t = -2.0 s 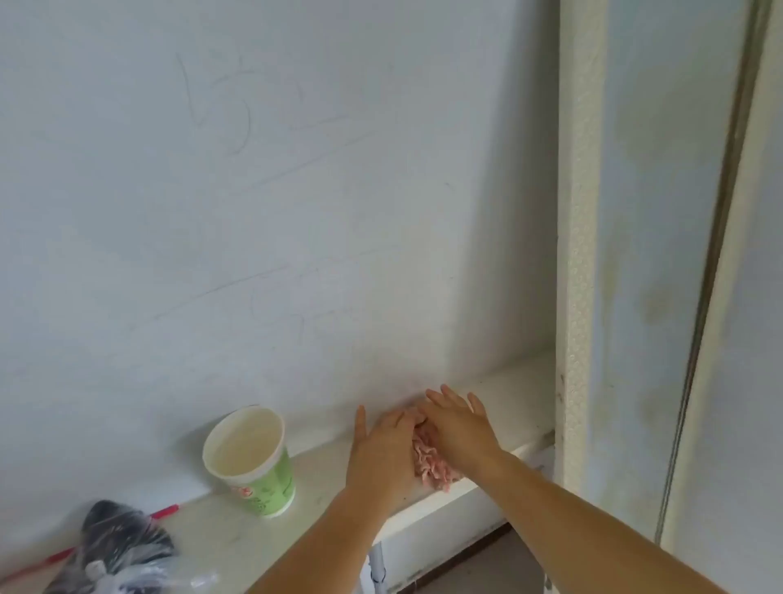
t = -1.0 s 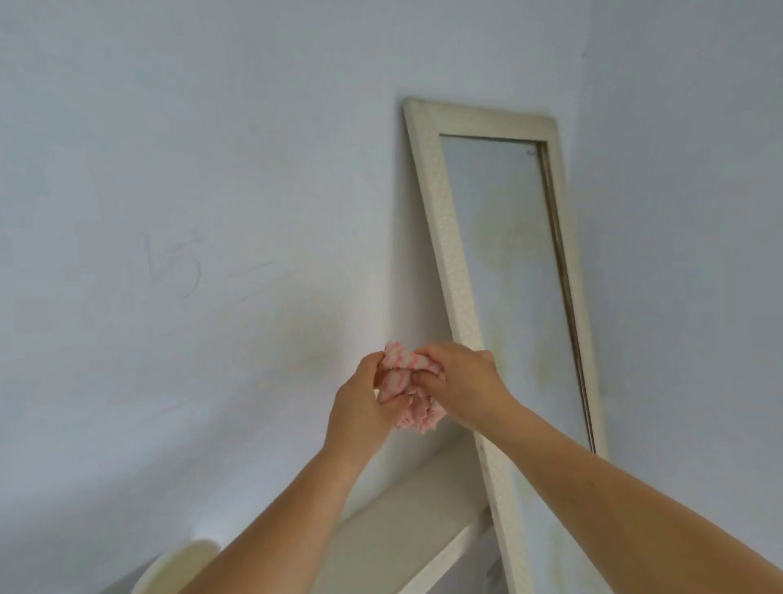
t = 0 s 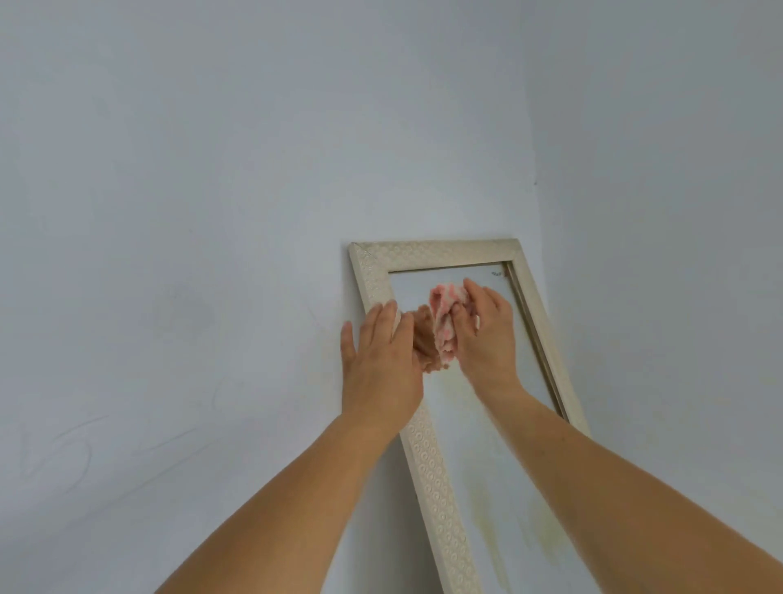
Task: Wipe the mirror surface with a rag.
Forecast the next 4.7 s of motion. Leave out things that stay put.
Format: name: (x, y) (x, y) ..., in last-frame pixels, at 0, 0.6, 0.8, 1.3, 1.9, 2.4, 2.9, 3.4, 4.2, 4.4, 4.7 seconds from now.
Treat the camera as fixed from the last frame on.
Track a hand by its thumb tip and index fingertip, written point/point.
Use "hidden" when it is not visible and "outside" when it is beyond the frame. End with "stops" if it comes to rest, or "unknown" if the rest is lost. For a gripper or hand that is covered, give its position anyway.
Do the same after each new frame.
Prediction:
pink patterned rag: (450, 318) (425, 292) (450, 293) (499, 281) (540, 386) (500, 321) (533, 421) (482, 333) (468, 342) (431, 305) (443, 365)
left hand: (411, 341)/(408, 300) (404, 352)/(379, 306) (407, 352)/(384, 303) (412, 352)/(390, 305) (420, 379)/(395, 330) (422, 387)/(397, 340) (429, 389)/(401, 341) (421, 395)/(399, 345) (420, 410)/(400, 358) (417, 416)/(400, 364) (418, 424)/(398, 374)
right hand: (458, 304)/(466, 280) (416, 314)/(419, 275) (444, 306)/(452, 273) (491, 286)/(500, 267) (533, 399)/(542, 373) (490, 302)/(503, 296) (516, 424)/(530, 401) (466, 347)/(472, 312) (454, 361)/(461, 324) (423, 325)/(410, 290) (436, 399)/(429, 357)

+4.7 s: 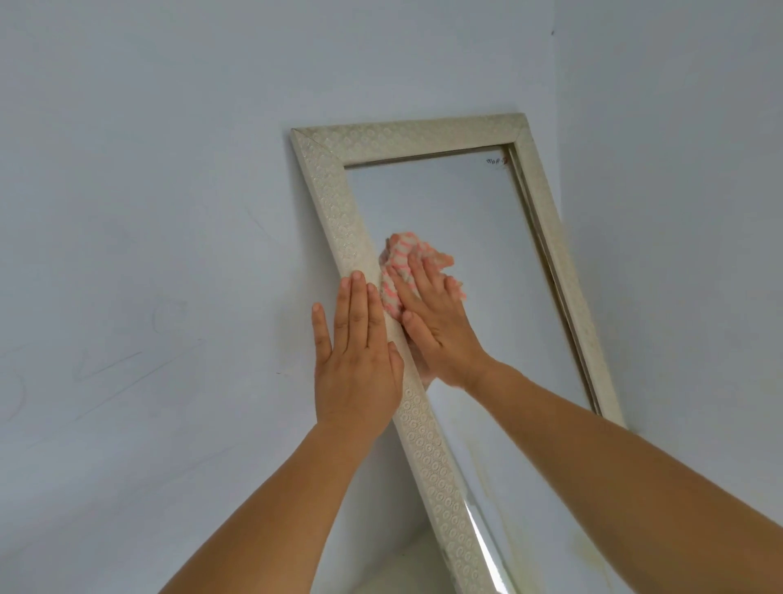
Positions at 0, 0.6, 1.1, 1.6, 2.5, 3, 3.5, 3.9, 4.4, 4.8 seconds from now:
pink patterned rag: (410, 269) (467, 417) (457, 371) (463, 347) (554, 517) (520, 367) (546, 399) (549, 331) (600, 489) (516, 426)
left hand: (385, 335)/(361, 283) (417, 392)/(394, 339) (417, 401)/(403, 346) (424, 399)/(415, 350) (448, 452)/(448, 398) (449, 446)/(448, 393) (448, 446)/(449, 393) (442, 445)/(449, 391) (446, 453)/(451, 401) (445, 518)/(440, 459)
right hand: (405, 308)/(399, 262) (454, 456)/(446, 408) (440, 409)/(443, 363) (438, 368)/(453, 326) (535, 491)/(550, 503) (498, 375)/(519, 344) (528, 386)/(550, 377) (529, 334)/(547, 316) (584, 466)/(592, 468) (495, 439)/(511, 400)

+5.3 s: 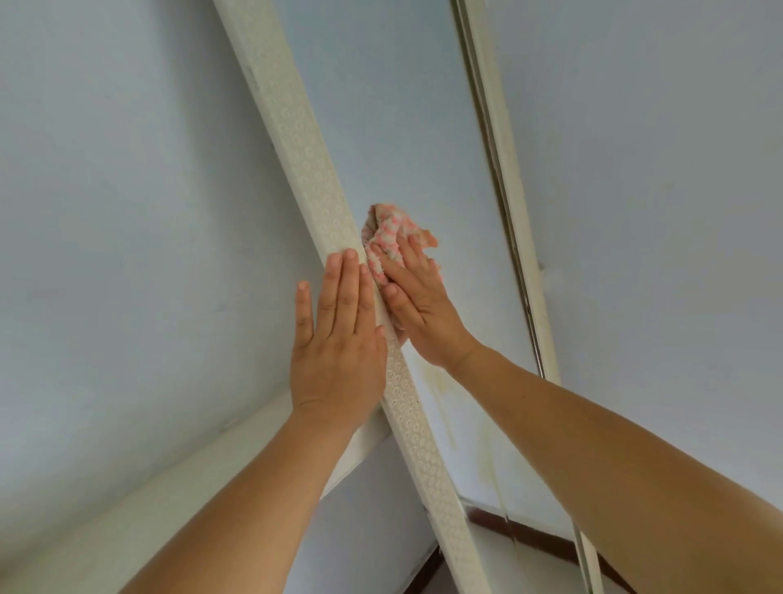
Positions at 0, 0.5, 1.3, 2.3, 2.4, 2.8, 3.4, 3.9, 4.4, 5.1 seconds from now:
pink patterned rag: (394, 240) (429, 359) (447, 387) (506, 402) (510, 403) (471, 299) (520, 358) (524, 373) (504, 405) (467, 462)
left hand: (376, 315)/(356, 255) (415, 390)/(382, 344) (421, 400)/(390, 354) (442, 412)/(407, 361) (448, 414)/(413, 360) (450, 411)/(426, 364) (455, 412)/(427, 369) (446, 415)/(433, 378) (437, 475)/(412, 435) (441, 508)/(432, 469)
right hand: (385, 280)/(379, 240) (429, 389)/(406, 363) (432, 418)/(425, 375) unknown

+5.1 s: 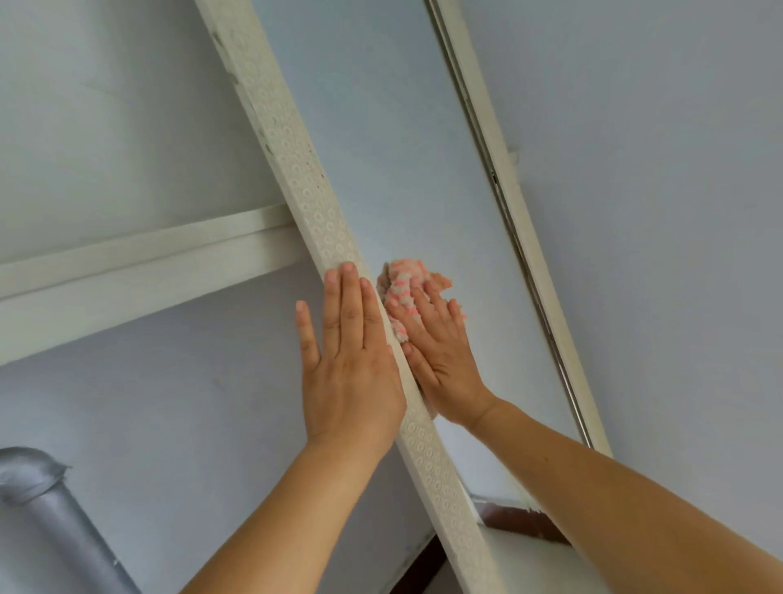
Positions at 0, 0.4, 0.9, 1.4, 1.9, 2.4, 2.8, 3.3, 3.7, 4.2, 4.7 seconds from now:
pink patterned rag: (410, 291) (485, 437) (432, 297) (522, 397) (471, 299) (556, 410) (516, 295) (551, 423) (429, 298) (482, 447) (552, 572)
left hand: (375, 342)/(353, 274) (393, 366)/(369, 305) (393, 372)/(372, 309) (396, 372)/(373, 309) (425, 404)/(409, 345) (472, 446)/(455, 404) (462, 437)/(448, 408) (458, 447)/(453, 418) (452, 441)/(461, 423) (470, 517)/(450, 481) (516, 590)/(490, 526)
right hand: (404, 333)/(393, 290) (474, 469)/(484, 420) (415, 322)/(434, 278) (515, 396)/(514, 393) (457, 306)/(474, 278) (548, 394)/(549, 395) (517, 309)/(522, 284) (543, 414)/(536, 409) (419, 340)/(426, 297) (474, 497)/(473, 444) outside/(548, 548)

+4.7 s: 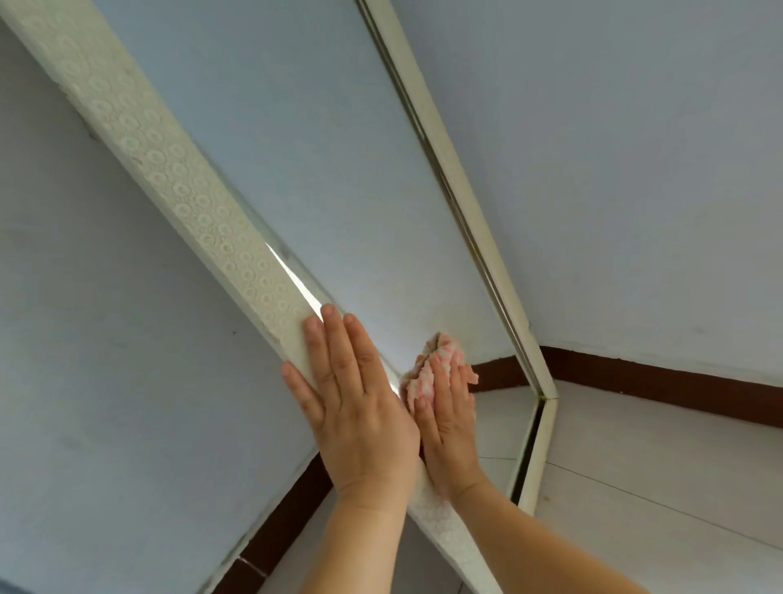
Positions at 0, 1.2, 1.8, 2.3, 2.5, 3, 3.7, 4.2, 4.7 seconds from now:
pink patterned rag: (436, 370) (491, 363) (426, 234) (501, 337) (518, 378) (471, 363) (430, 411) (492, 490) (478, 399)
left hand: (364, 365)/(336, 313) (362, 382)/(342, 314) (358, 376)/(347, 320) (351, 380)/(346, 325) (363, 393)/(345, 346) (368, 407)/(346, 364) (384, 420)/(358, 370) (394, 438)/(391, 385) (398, 436)/(390, 387)
right hand: (423, 396)/(435, 353) (486, 348)/(490, 345) (416, 244)/(424, 217) (496, 330)/(498, 320) (516, 364)/(513, 373) (460, 366)/(468, 337) (420, 448)/(428, 394) (494, 487)/(501, 476) (472, 389)/(476, 367)

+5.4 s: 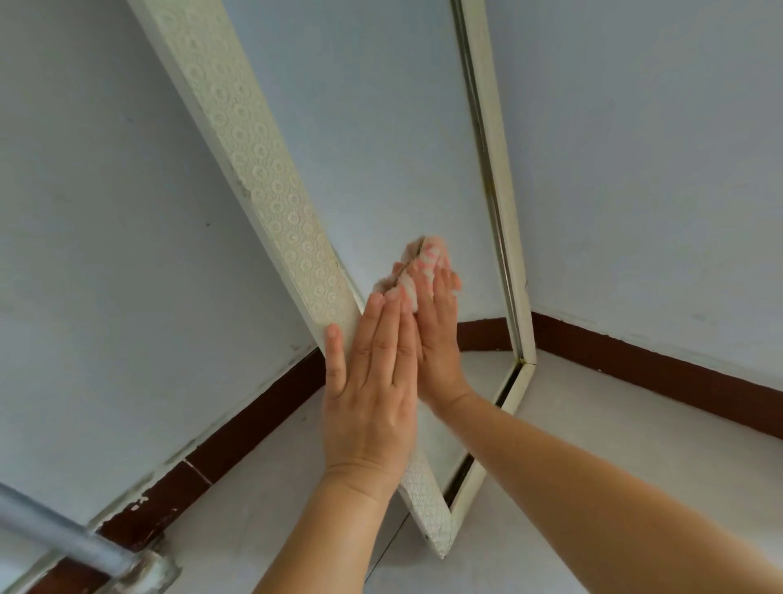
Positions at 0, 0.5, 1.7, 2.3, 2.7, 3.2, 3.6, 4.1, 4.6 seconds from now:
pink patterned rag: (422, 269) (497, 308) (457, 457) (443, 412) (486, 323) (495, 192) hidden hidden hidden
left hand: (381, 349)/(395, 294) (404, 374)/(412, 328) (396, 382)/(405, 334) (410, 411)/(406, 347) (422, 376)/(437, 326) (467, 160)/(415, 194) unknown
right hand: (406, 303)/(419, 260) (491, 305)/(495, 293) (454, 431)/(458, 438) (426, 393)/(425, 425) (476, 282)/(456, 301) (503, 116)/(447, 206) unknown

